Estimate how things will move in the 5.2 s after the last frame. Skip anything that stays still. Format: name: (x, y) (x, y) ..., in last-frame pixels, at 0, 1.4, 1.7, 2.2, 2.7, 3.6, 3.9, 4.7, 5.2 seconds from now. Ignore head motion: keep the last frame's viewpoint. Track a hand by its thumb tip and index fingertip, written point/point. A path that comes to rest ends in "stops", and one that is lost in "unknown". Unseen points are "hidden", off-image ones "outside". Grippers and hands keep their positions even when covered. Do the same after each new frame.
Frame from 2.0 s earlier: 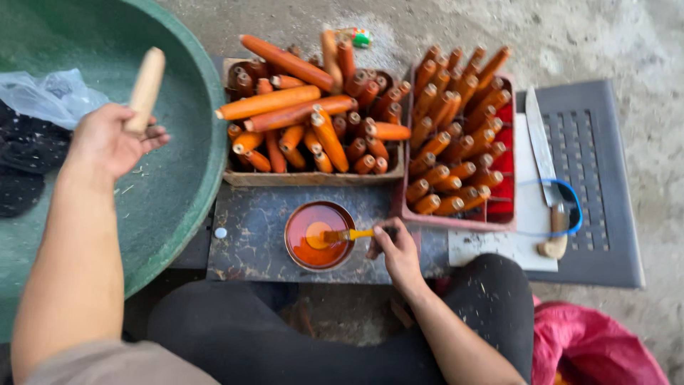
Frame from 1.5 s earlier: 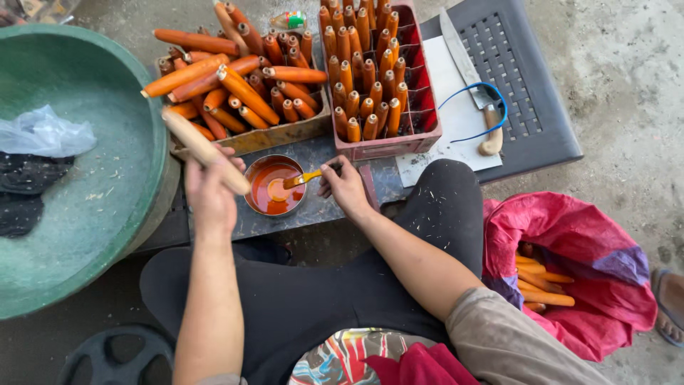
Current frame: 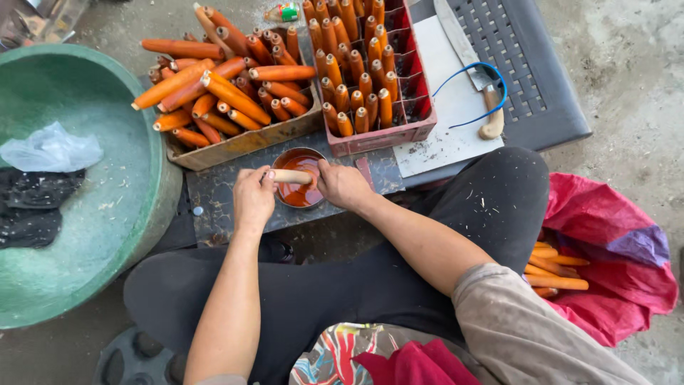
yellow paintbrush: hidden (329, 169) (323, 163) (323, 168) (316, 168) (326, 172) (315, 163) (309, 166) (316, 170)
wooden tool handle: (289, 176) (306, 183) (308, 183) (307, 180) (297, 180) stops
right hand: (319, 176)/(325, 170) (349, 151)/(350, 155) (350, 150)/(350, 153) (345, 154)/(345, 157) (337, 156)/(337, 159) (328, 161)/(334, 160) (332, 152)/(333, 155) (335, 155)/(335, 157) (335, 157)/(337, 159)

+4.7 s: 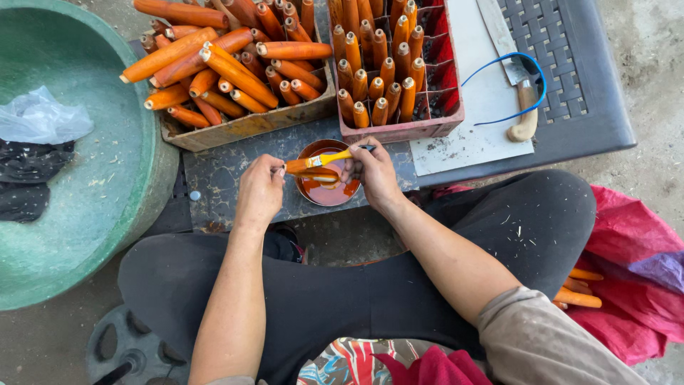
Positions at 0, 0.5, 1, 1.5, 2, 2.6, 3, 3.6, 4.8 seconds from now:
yellow paintbrush: (327, 158) (333, 161) (344, 169) (339, 167) (335, 159) (326, 158) (328, 156) hidden (329, 153)
right hand: (356, 147)/(356, 150) (356, 149)/(357, 151) (350, 159)/(358, 154) (345, 155)/(351, 156) (361, 148)/(362, 150) (353, 146)/(354, 149) (356, 145)/(357, 148) (348, 160)/(357, 155) (357, 143)/(357, 144)

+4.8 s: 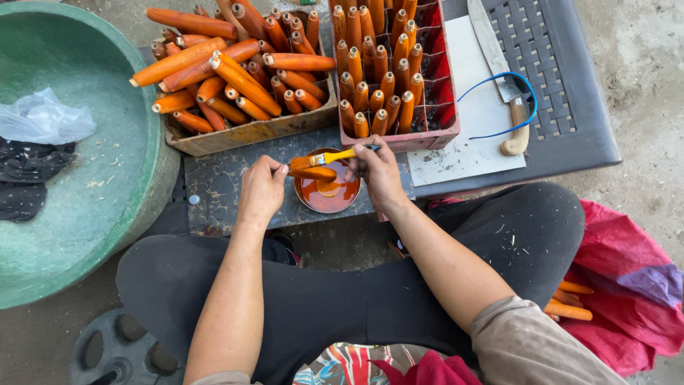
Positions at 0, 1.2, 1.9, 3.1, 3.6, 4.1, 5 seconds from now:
yellow paintbrush: (332, 157) (349, 166) (332, 161) hidden (341, 160) (341, 162) (349, 172)
right hand: (359, 148)/(359, 150) (347, 164)/(355, 160) (358, 151)/(358, 154) (350, 166)/(358, 160) (361, 147)/(363, 151) (362, 148)/(364, 150) (355, 160)/(363, 154)

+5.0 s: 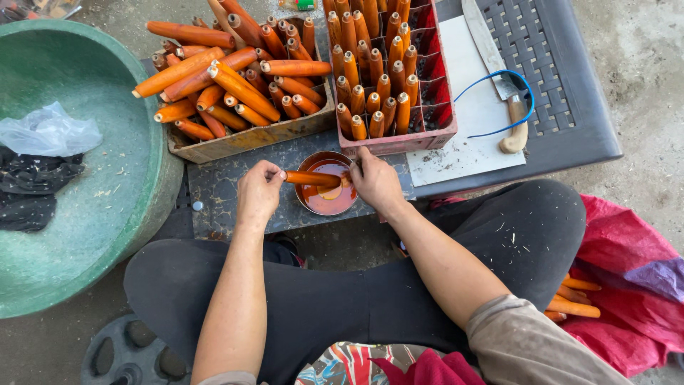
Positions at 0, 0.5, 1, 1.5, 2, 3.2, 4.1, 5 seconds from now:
yellow paintbrush: (347, 176) (343, 168) (333, 167) (334, 172) (353, 181) (330, 168) (353, 179) hidden
wooden tool handle: (312, 179) (314, 183) (314, 183) (313, 183) (314, 185) (312, 180) (310, 180) (416, 100)
left hand: (283, 173)/(277, 172) (284, 177)/(281, 171) (285, 175)/(278, 173) (284, 175)/(278, 170) (284, 177)/(281, 171) (285, 173)/(279, 171) (284, 172)/(277, 170) (424, 74)/(418, 68)

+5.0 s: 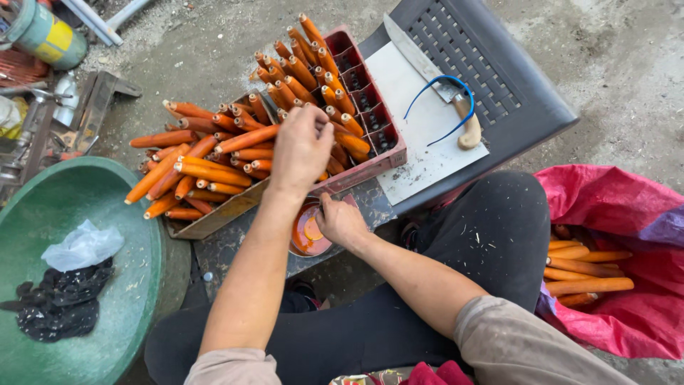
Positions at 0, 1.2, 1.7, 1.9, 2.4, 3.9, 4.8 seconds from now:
yellow paintbrush: hidden (320, 223) (313, 220) (311, 217) (288, 218) (306, 220) (293, 219)
wooden tool handle: (348, 140) (359, 153) stops
orange wooden tool handle: (248, 139) (226, 186) (278, 236) (288, 230) (292, 227) (286, 228) (287, 231)
left hand: (328, 126)/(322, 122) (198, 214)/(192, 213) (243, 241)/(244, 243) (250, 240)/(253, 242) (254, 240)/(254, 240) (249, 238)/(249, 236) (251, 240)/(242, 231)
right hand: (319, 212)/(326, 204) (320, 206)/(327, 198) (313, 210)/(321, 203) (312, 206)/(320, 201) (306, 201)/(308, 203) (304, 213)/(309, 205) (306, 202)/(308, 204)

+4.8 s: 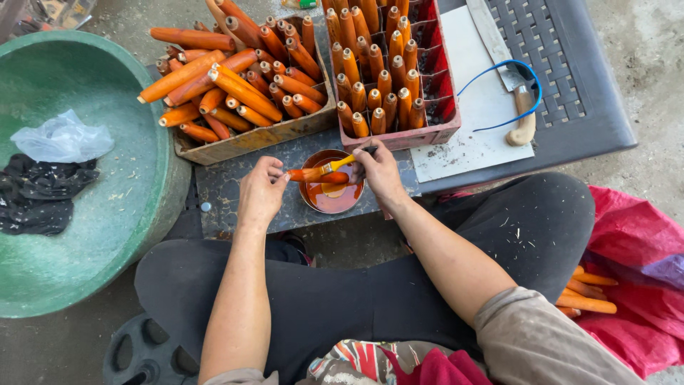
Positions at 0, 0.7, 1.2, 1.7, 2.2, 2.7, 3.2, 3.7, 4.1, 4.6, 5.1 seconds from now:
yellow paintbrush: (338, 164) (355, 169) (353, 174) (335, 157) (339, 163) (343, 168) (354, 178) (344, 163) (333, 163) (335, 158) (358, 178)
right hand: (357, 149)/(358, 152) (361, 154)/(368, 150) (355, 157)/(361, 151) (360, 143)/(360, 146) (360, 147)/(361, 150) (360, 151)/(363, 155) (355, 163)/(359, 153) (358, 149)/(362, 152) (356, 151)/(357, 153) (362, 146)/(363, 149) (363, 160)/(370, 152)

